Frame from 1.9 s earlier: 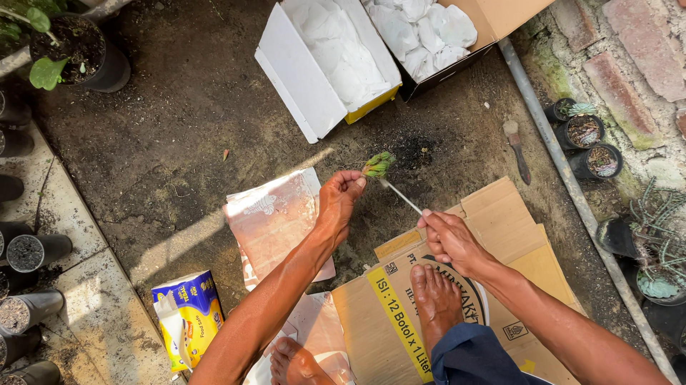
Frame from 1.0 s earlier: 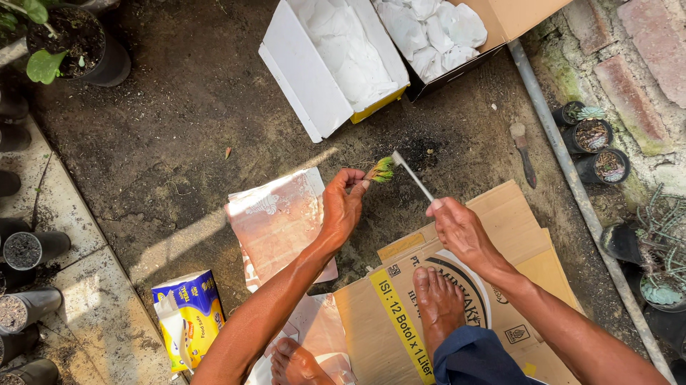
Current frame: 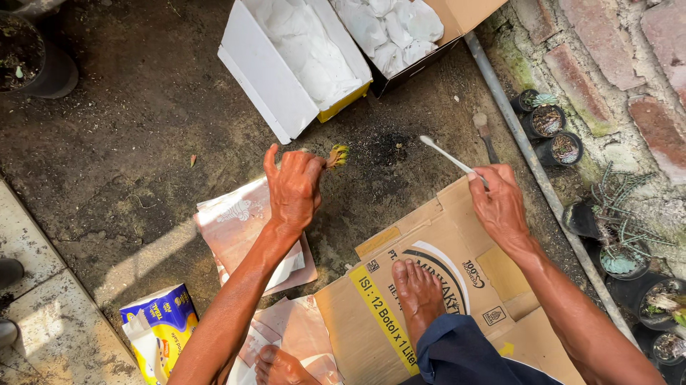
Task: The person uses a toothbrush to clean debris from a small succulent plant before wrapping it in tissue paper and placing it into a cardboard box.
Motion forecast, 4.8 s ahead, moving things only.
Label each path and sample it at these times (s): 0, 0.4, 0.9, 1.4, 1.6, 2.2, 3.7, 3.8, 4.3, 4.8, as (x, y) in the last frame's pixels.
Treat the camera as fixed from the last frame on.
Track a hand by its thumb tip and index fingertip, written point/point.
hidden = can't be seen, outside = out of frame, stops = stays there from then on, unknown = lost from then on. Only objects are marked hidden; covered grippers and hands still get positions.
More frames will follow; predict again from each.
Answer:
small green succulent: (337, 156) (318, 151) (284, 163) (153, 194) (95, 219) (99, 233) (106, 232) (109, 231) (82, 240) (85, 228)
white toothbrush: (454, 161) (473, 188) (472, 194) (393, 262) stops
white tissue sheet: hidden hidden hidden hidden hidden (161, 378) (162, 341) (159, 350) (183, 300) (212, 248)
left hand: (321, 166)/(321, 166) (306, 164)/(301, 159) (266, 173)/(265, 168) (139, 213)/(134, 208) (85, 237)/(81, 235) (95, 251)/(88, 250) (98, 249)/(91, 246) (101, 248)/(94, 244) (81, 261)/(77, 257) (84, 252)/(79, 248)
right hand: (474, 175)/(471, 174) (479, 210)/(483, 206) (480, 206)/(490, 200) (354, 227)/(336, 222) (229, 325)/(241, 312) (142, 366)/(167, 348) (187, 320)/(187, 313) (183, 333)/(184, 325) (213, 276)/(210, 260) (240, 246)/(247, 238)

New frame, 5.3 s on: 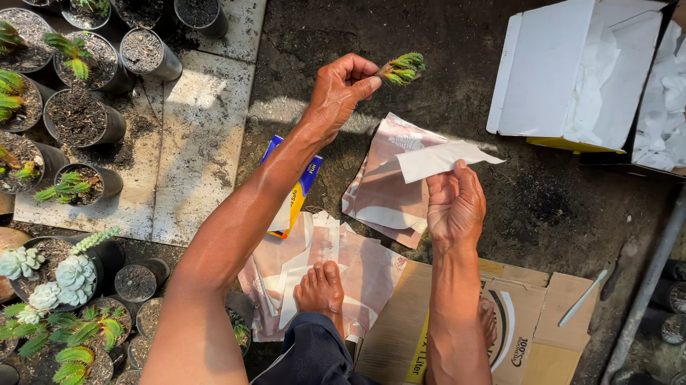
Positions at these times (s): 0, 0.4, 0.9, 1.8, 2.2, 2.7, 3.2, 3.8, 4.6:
small green succulent: (401, 70) (423, 73) (409, 65) (207, 25) (181, 26) (305, 158) (299, 163) (301, 157) (301, 163)
white tissue sheet: (443, 160) (428, 150) (369, 171) (263, 181) (268, 200) (284, 189) (278, 194) (286, 197) (289, 202)
left hand: (378, 82)/(377, 76) (396, 87)/(397, 81) (379, 79)/(379, 71) (189, 62)/(175, 51) (169, 66)/(153, 56) (290, 176)/(286, 172) (282, 178)/(279, 174) (287, 171)/(283, 167) (285, 176)/(284, 171)
right hand: (458, 164)/(457, 164) (459, 152)/(457, 159) (399, 168)/(399, 170) (269, 207)/(282, 205) (301, 194)/(305, 197) (314, 181)/(315, 180) (311, 175)/(309, 177) (310, 171)/(311, 173) (306, 181)/(307, 183)

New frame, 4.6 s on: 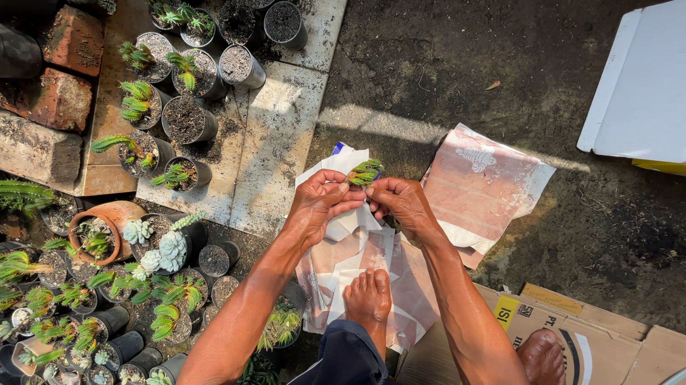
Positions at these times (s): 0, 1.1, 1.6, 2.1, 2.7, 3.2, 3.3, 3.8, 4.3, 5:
small green succulent: (363, 173) (358, 173) (362, 176) (358, 175) (361, 183) (358, 176) (359, 175) (356, 182) (283, 171) (234, 149)
white tissue sheet: (348, 209) (354, 209) (354, 209) (354, 211) (354, 214) (355, 213) (356, 213) (358, 216) (340, 206) (359, 168)
left hand: (347, 185)/(346, 179) (340, 184)/(340, 180) (347, 187)/(346, 183) (341, 187)/(341, 183) (342, 191)/(343, 187) (342, 188)/(343, 184) (341, 188)/(342, 184) (338, 193)/(339, 189) (265, 192)/(272, 182) (218, 178)/(225, 168)
right hand: (367, 190)/(367, 192) (371, 190)/(369, 193) (368, 193)/(370, 194) (370, 193)/(370, 194) (366, 198)/(369, 200) (369, 195)/(369, 194) (366, 194)/(367, 193) (370, 201)/(368, 201) (368, 190)/(367, 192) (400, 163)/(399, 166)

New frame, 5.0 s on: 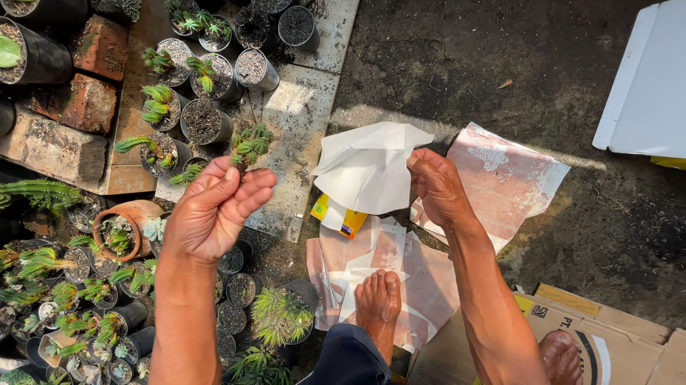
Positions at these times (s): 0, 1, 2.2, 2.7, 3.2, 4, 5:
small green succulent: (250, 147) (367, 129) (245, 107) (301, 168) (351, 214) (347, 233) (455, 78)
white tissue sheet: (370, 167) (377, 178) (497, 147) (567, 143) (630, 138) (617, 169) (554, 147)
white tissue sheet: hidden hidden (347, 114) (333, 145) (371, 175) stops
left hand: (235, 174)/(241, 165) (356, 145)/(357, 141) (244, 138)/(240, 126) (288, 189)/(284, 177) (343, 235)/(337, 226) (336, 248)/(332, 241) (432, 92)/(430, 89)
right hand: (410, 161)/(409, 164) (397, 186)/(396, 190) (601, 139)/(591, 131) unknown

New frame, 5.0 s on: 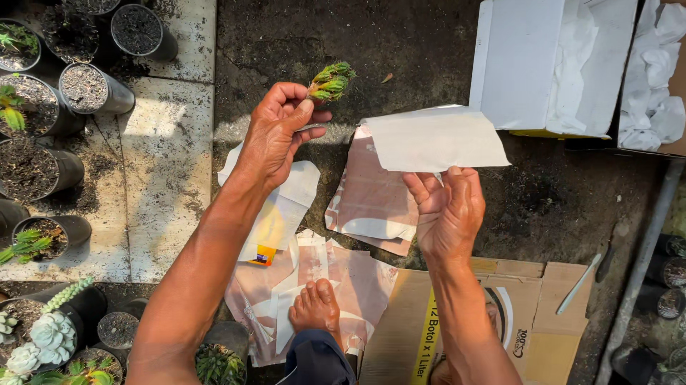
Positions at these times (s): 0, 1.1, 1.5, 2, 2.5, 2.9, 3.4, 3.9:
small green succulent: (330, 82) (400, 179) (396, 196) (395, 199) (396, 199) (398, 205) stops
white tissue sheet: (435, 140) (387, 172) (386, 173) (387, 173) (389, 178) stops
left hand: (310, 101)/(308, 97) (383, 180)/(383, 173) (380, 195)/(381, 191) (378, 200)/(378, 196) (381, 199)/(379, 194) (382, 206)/(381, 201) stops
right hand: (452, 171)/(449, 176) (384, 224)/(385, 225) (381, 224)/(384, 225) (382, 226)/(384, 226) (420, 225)/(410, 239) (422, 220)/(422, 228) stops

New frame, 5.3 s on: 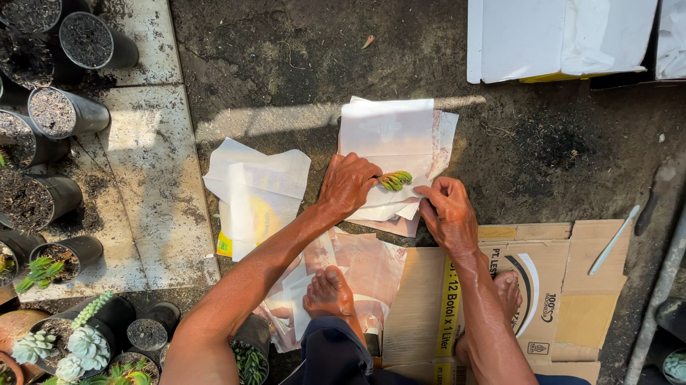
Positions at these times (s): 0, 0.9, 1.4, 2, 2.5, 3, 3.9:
small green succulent: (394, 180) (395, 174) (392, 164) (393, 160) (395, 161) (393, 159) hidden
white tissue sheet: (387, 155) (387, 146) (387, 139) stops
left hand: (376, 183)/(377, 177) (375, 176)/(376, 177) (375, 163)/(378, 162) (383, 170)/(379, 159) (378, 163)/(375, 163) (375, 163)/(373, 164) (378, 186)/(381, 155)
right hand: (424, 199)/(417, 189) (405, 184)/(411, 186) (403, 170)/(411, 171) (406, 161)/(413, 165) (397, 190)/(398, 180) (395, 180)/(397, 164) (390, 174)/(399, 152)

